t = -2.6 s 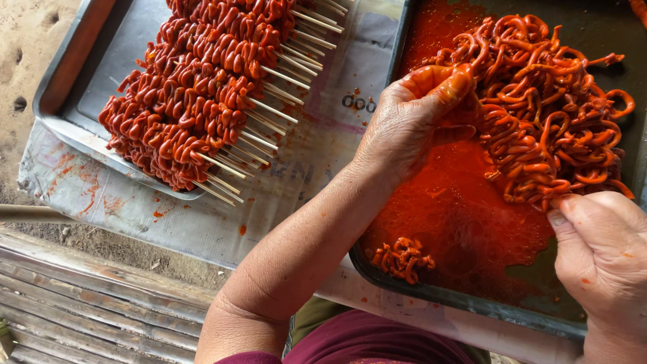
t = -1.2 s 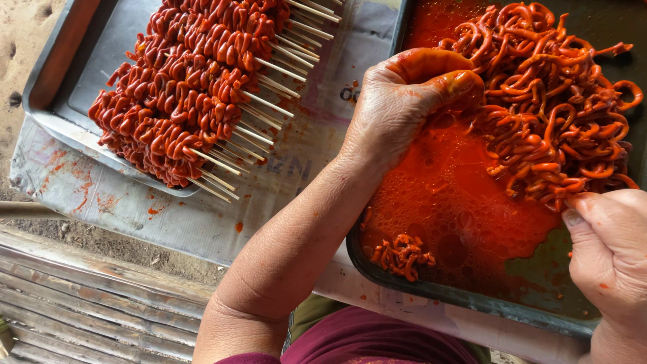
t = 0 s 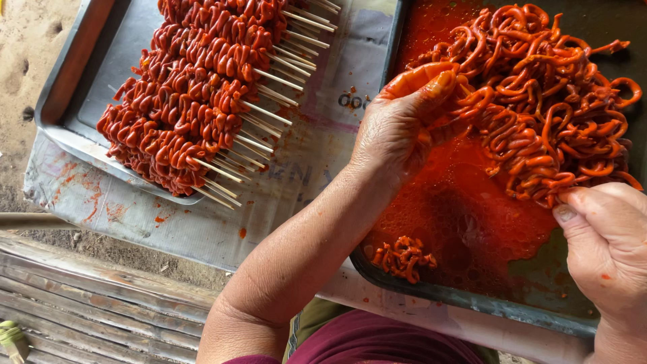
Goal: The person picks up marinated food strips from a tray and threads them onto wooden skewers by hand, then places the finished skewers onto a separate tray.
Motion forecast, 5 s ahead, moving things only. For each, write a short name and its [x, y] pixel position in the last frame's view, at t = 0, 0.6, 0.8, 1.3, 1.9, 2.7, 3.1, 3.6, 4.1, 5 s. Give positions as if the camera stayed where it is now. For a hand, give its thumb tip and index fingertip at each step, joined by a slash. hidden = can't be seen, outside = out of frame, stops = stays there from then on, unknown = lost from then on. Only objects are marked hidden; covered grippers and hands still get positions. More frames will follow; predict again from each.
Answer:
wooden skewer loaded with red strips: [520, 152] [525, 156] [522, 153] [527, 148] [517, 146] [519, 150] [534, 138] [516, 145] [517, 145] [521, 140]
left hand: [440, 79]/[448, 69] [461, 100]/[466, 88] [470, 100]/[474, 75] [466, 110]/[473, 93] [452, 82]/[457, 66] [461, 91]/[481, 87] [460, 76]/[458, 83] [435, 81]/[454, 75] [449, 81]/[460, 81] [454, 84]/[460, 78]
right hand: [561, 207]/[567, 205] [575, 208]/[576, 207] [567, 210]/[570, 209] [579, 212]/[579, 205] [576, 216]/[572, 209] [562, 211]/[560, 204] [572, 206]/[571, 206] [561, 213]/[556, 204] [562, 212]/[566, 206] [577, 209]/[576, 204]

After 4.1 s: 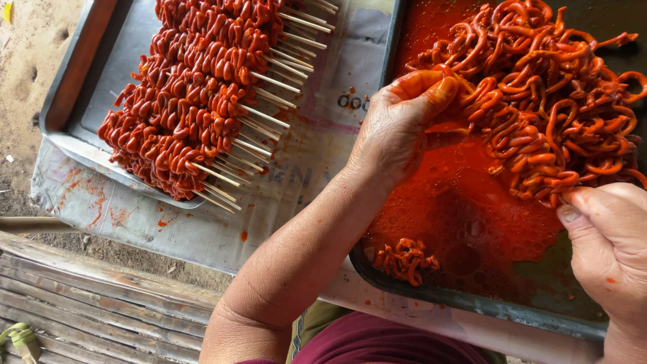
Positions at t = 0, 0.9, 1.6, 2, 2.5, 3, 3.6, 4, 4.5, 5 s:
left hand: [448, 80]/[460, 79] [453, 83]/[460, 77] [449, 87]/[453, 86] [449, 100]/[453, 108] [444, 87]/[459, 85] [458, 95]/[462, 80] [450, 84]/[455, 73] [460, 91]/[467, 75] [452, 78]/[472, 70] [518, 155]/[522, 114]
right hand: [567, 212]/[572, 206] [584, 208]/[583, 203] [579, 208]/[573, 202] [577, 212]/[569, 204] [578, 211]/[572, 205] [579, 214]/[570, 205] [555, 199]/[563, 197] [559, 201]/[566, 194] [565, 200]/[577, 197] [565, 203]/[579, 199]

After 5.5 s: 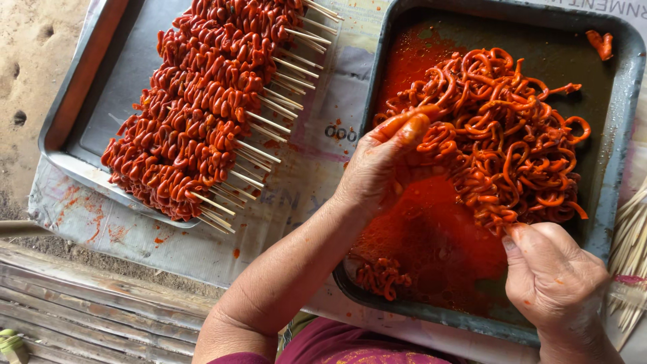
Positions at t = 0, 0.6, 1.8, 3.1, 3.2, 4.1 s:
wooden skewer loaded with red strips: [469, 178] [511, 165] outside [199, 35] [197, 36] hidden
left hand: [412, 128]/[431, 115] [464, 202]/[458, 154] [430, 209]/[462, 166] [440, 197]/[458, 176] [439, 198]/[458, 171] [454, 216]/[486, 166]
right hand: [508, 231]/[517, 232] [504, 199]/[502, 191] outside [262, 67]/[261, 54] [264, 71]/[264, 55] outside

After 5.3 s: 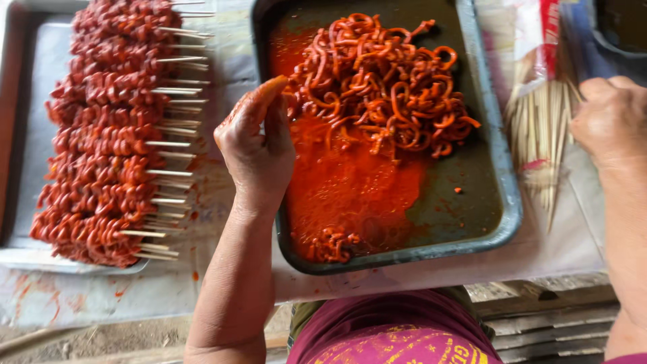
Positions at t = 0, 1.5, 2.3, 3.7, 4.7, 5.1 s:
red marinated strip: hidden [344, 119] [345, 117] [363, 135] [347, 122] [346, 124]
left hand: [277, 100]/[279, 83] [337, 107]/[342, 97] [334, 120]/[348, 116] [362, 132]/[365, 131] [336, 122]/[348, 117] [332, 119]/[345, 118]
right hand: [567, 106]/[563, 101] [528, 143]/[516, 129] [408, 158]/[401, 152] [398, 162]/[393, 156] [395, 166]/[390, 158] [397, 166]/[388, 158]

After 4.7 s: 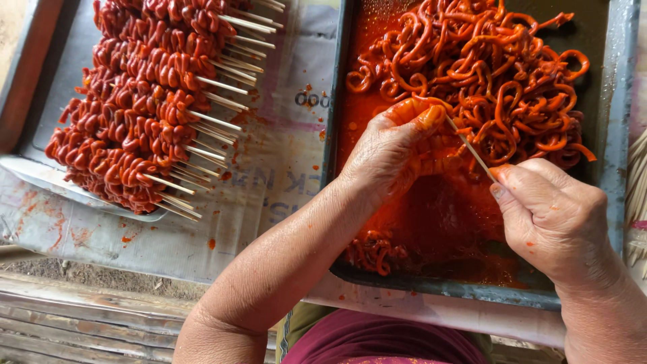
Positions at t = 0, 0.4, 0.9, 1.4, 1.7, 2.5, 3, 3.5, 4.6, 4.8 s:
red marinated strip: [445, 113] [443, 115] [441, 112] [447, 134] [448, 127] [443, 123] [441, 128] [446, 127] [452, 135] [481, 167]
left hand: [433, 109]/[446, 107] [429, 104]/[442, 107] [433, 106]/[441, 106] [445, 123]/[447, 122] [446, 102]/[455, 85] [432, 107]/[439, 101] [434, 96]/[439, 76] [442, 114]/[443, 114] [443, 122]/[453, 119] [473, 151]/[476, 153]

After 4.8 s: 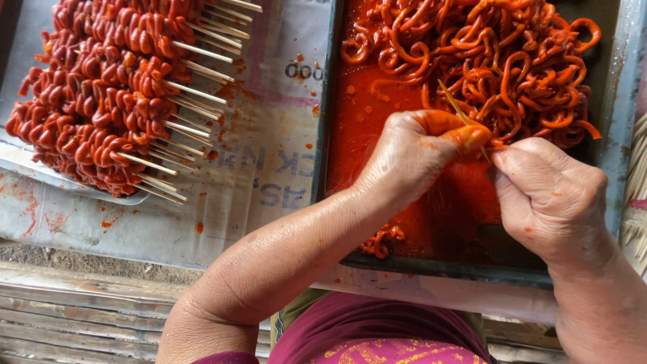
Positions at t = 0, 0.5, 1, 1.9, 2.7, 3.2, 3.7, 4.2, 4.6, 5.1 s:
thin wooden skewer: [465, 119] [488, 96] [557, 47] outside outside outside [627, 48] [601, 67] [594, 59] [642, 55]
red marinated strip: [485, 144] [524, 141] [573, 115] outside outside outside [633, 88] [610, 101] [604, 116] [642, 97]
heap of red marinated strips: [490, 59] [490, 59] [484, 54] [577, 71] [568, 85] [561, 95] stops
left hand: [478, 127]/[480, 129] [476, 107]/[479, 97] [375, 99]/[391, 88] [553, 65]/[552, 41] unknown
right hand: [500, 162]/[496, 153] [529, 159]/[535, 158] [580, 152]/[577, 148] outside outside outside [645, 140]/[633, 134] [611, 147]/[604, 143] [605, 147]/[598, 148] [643, 131]/[627, 129]

